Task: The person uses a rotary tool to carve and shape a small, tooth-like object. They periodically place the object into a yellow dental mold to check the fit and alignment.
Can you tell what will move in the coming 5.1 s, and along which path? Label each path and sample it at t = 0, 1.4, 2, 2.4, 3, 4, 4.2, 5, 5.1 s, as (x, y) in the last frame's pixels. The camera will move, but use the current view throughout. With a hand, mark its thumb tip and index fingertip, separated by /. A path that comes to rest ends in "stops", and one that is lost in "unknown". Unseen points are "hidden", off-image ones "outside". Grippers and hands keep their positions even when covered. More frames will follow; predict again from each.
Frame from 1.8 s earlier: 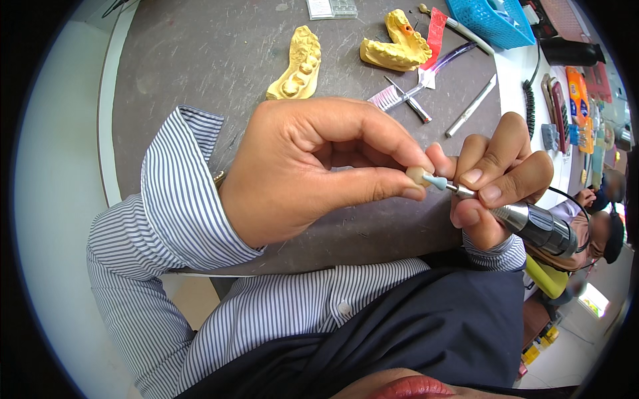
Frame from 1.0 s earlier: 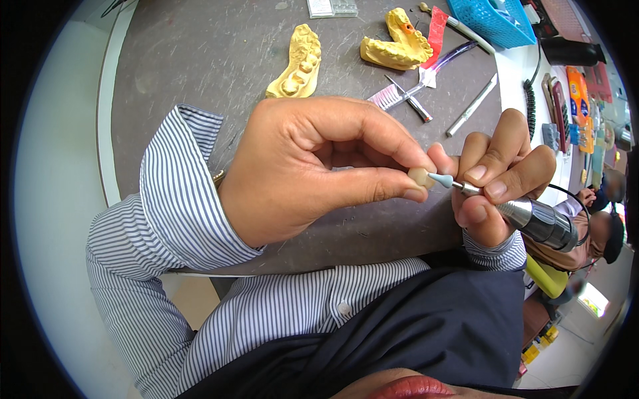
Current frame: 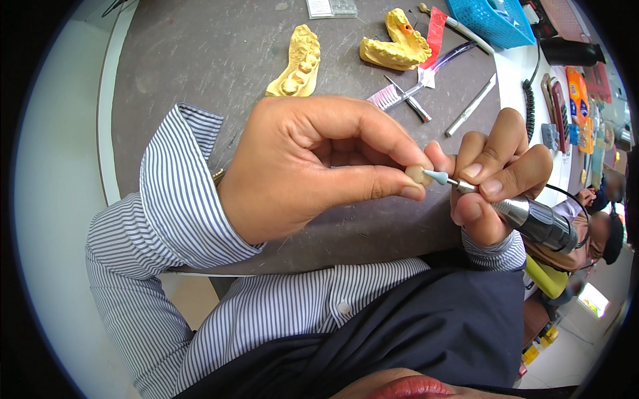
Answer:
small tooth-shaped dental crown: (417, 176) (414, 152) (410, 151) (417, 141) (453, 43) hidden hidden hidden hidden
black and silver rotary handpiece: (524, 215) (522, 106) (472, 89) (510, 119) stops
left hand: (398, 190)/(410, 165) (405, 171)/(412, 143) (397, 167)/(408, 134) (403, 158)/(425, 81) (283, 112)/(313, 9) unknown
right hand: (457, 216)/(495, 193) (507, 99)/(511, 91) (456, 97)/(465, 75) (445, 152)/(454, 121) (466, 58)/(463, 40) unknown

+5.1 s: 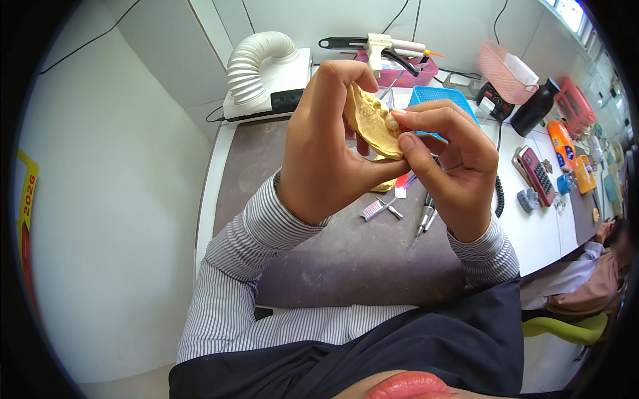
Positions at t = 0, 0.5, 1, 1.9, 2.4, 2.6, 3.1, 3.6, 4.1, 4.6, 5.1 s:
small tooth-shaped dental crown: (391, 122) (394, 125) (394, 126) (387, 122) (403, 128) (393, 173) (406, 204) (396, 200) (395, 202) stops
yellow half-arch dental mold: (373, 123) (382, 133) (380, 134) (378, 132) (393, 142) (388, 182) (396, 206) (387, 202) stops
left hand: (414, 149)/(371, 87) (409, 146)/(389, 96) (409, 144)/(379, 94) (316, 95)/(427, 90) (316, 71)/(408, 63) (374, 226)/(386, 100) (373, 231)/(393, 182) (366, 223)/(383, 190) (364, 224)/(383, 188) (364, 226)/(383, 181) (367, 225)/(380, 193)
right hand: (407, 137)/(406, 121) (408, 133)/(407, 124) (412, 132)/(407, 114) (420, 165)/(434, 91) (418, 170)/(438, 121) (414, 205)/(428, 158) (415, 225)/(423, 191) (407, 219)/(410, 186) (408, 219)/(410, 187) stops

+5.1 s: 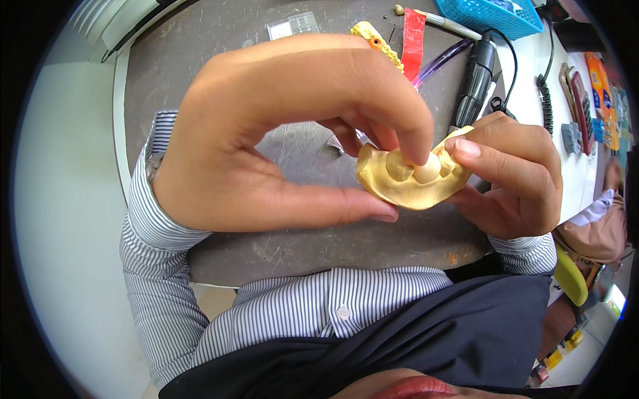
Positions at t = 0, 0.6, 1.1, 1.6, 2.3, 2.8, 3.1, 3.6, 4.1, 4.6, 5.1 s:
small tooth-shaped dental crown: (427, 170) (426, 171) (425, 173) (423, 173) (418, 181) (423, 173) (426, 169) (431, 161) (434, 149) (428, 151) (424, 162)
yellow half-arch dental mold: (412, 180) (416, 183) (415, 184) (414, 185) (413, 186) (441, 164) (459, 133) (418, 169) (419, 166) (416, 166) (410, 161)
left hand: (367, 214)/(405, 148) (369, 216)/(403, 142) (371, 217)/(405, 150) (371, 218)/(405, 145) (368, 209)/(402, 156) (346, 204)/(391, 184) (371, 215)/(399, 180) (362, 193)/(416, 125) (366, 207)/(410, 122) (367, 215)/(404, 134) (383, 202)/(404, 155)
right hand: (447, 191)/(470, 144) (445, 192)/(471, 148) (443, 192)/(468, 148) (442, 192)/(467, 149) (441, 191)/(465, 157) (447, 184)/(468, 175) (443, 185)/(463, 174) (446, 184)/(476, 149) (447, 196)/(473, 134) (444, 195)/(469, 135) (441, 188)/(468, 148)

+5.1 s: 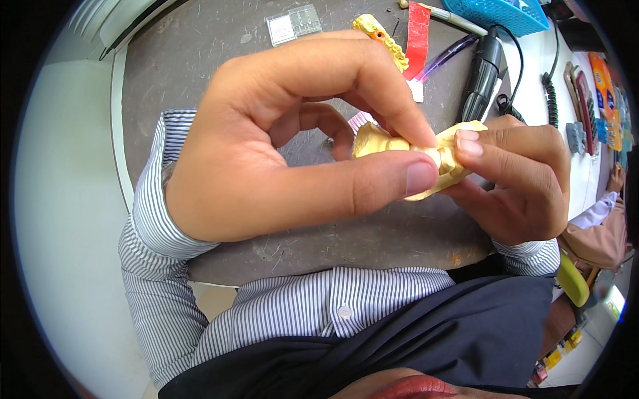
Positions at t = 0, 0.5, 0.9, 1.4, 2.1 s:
small tooth-shaped dental crown: (429, 156) (419, 169) (417, 175) (417, 178) (418, 171)
yellow half-arch dental mold: (414, 155) (413, 153) (427, 151) (432, 152) (436, 147)
left hand: (387, 195)/(409, 147) (372, 189)/(402, 156) (376, 187)/(402, 148) (380, 190)/(406, 152) (376, 180)/(404, 143)
right hand: (446, 182)/(473, 142) (444, 188)/(472, 161) (450, 178)/(467, 164) (450, 176)/(457, 169) (450, 172)/(468, 158)

